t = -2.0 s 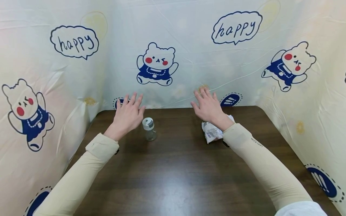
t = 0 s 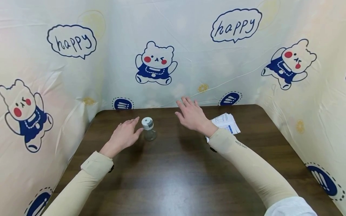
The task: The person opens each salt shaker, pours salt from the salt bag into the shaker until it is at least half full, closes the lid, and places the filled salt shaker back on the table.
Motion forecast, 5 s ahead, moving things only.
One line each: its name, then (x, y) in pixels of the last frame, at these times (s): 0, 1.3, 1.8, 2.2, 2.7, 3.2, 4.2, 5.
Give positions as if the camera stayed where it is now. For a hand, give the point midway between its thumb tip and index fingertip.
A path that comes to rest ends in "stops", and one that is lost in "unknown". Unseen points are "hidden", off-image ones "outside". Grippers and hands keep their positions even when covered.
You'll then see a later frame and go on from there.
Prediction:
left hand: (135, 123) (143, 131) (144, 132) (145, 133) (146, 132) (146, 132) (148, 132) (150, 132)

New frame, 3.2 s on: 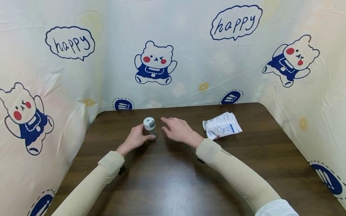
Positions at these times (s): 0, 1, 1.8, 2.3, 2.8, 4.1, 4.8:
right hand: (156, 123) (150, 123) (147, 125) stops

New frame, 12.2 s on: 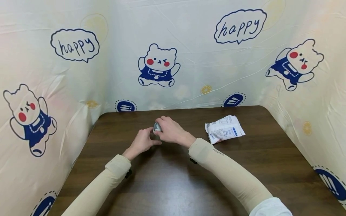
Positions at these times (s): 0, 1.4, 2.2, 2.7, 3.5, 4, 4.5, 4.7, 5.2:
pale blue-grey shaker lid: (158, 127) (157, 127) (158, 127) (158, 127) (159, 128) (160, 129) (164, 131) (166, 131) (169, 134)
right hand: (150, 128) (150, 128) (149, 129) (150, 128) (151, 128) (153, 129) (157, 130) (158, 132) (161, 135)

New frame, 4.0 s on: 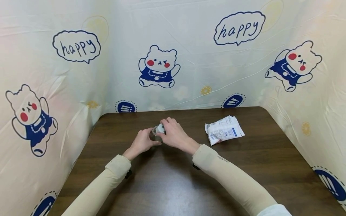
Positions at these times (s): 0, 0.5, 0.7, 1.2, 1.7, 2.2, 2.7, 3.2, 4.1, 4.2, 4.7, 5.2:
pale blue-grey shaker lid: (161, 129) (165, 131) (166, 132) (169, 135) (174, 139) (179, 143) (184, 145) (189, 149) (196, 154) (197, 154) (200, 156) (205, 158)
left hand: (154, 138) (154, 138) (154, 139) (153, 139) (153, 140) (153, 140) (153, 140) (154, 139) (154, 139) (154, 139) (147, 136) (147, 140)
right hand: (154, 129) (157, 131) (159, 132) (162, 135) (167, 139) (172, 143) (177, 145) (182, 148) (190, 153) (190, 153) (194, 156) (198, 158)

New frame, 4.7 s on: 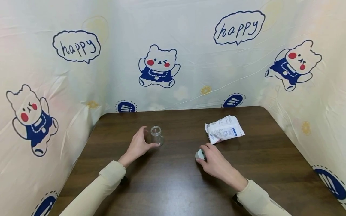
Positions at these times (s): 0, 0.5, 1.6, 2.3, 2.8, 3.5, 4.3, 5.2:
pale blue-grey shaker lid: (201, 155) (205, 158) (211, 163) (216, 167) (219, 169) (222, 172) stops
left hand: (147, 136) (148, 140) (163, 149) (171, 148) (177, 147) (182, 146) (187, 143) (189, 140)
right hand: (194, 155) (198, 157) (205, 163) (209, 166) (212, 169) (214, 173) (213, 169) (224, 151)

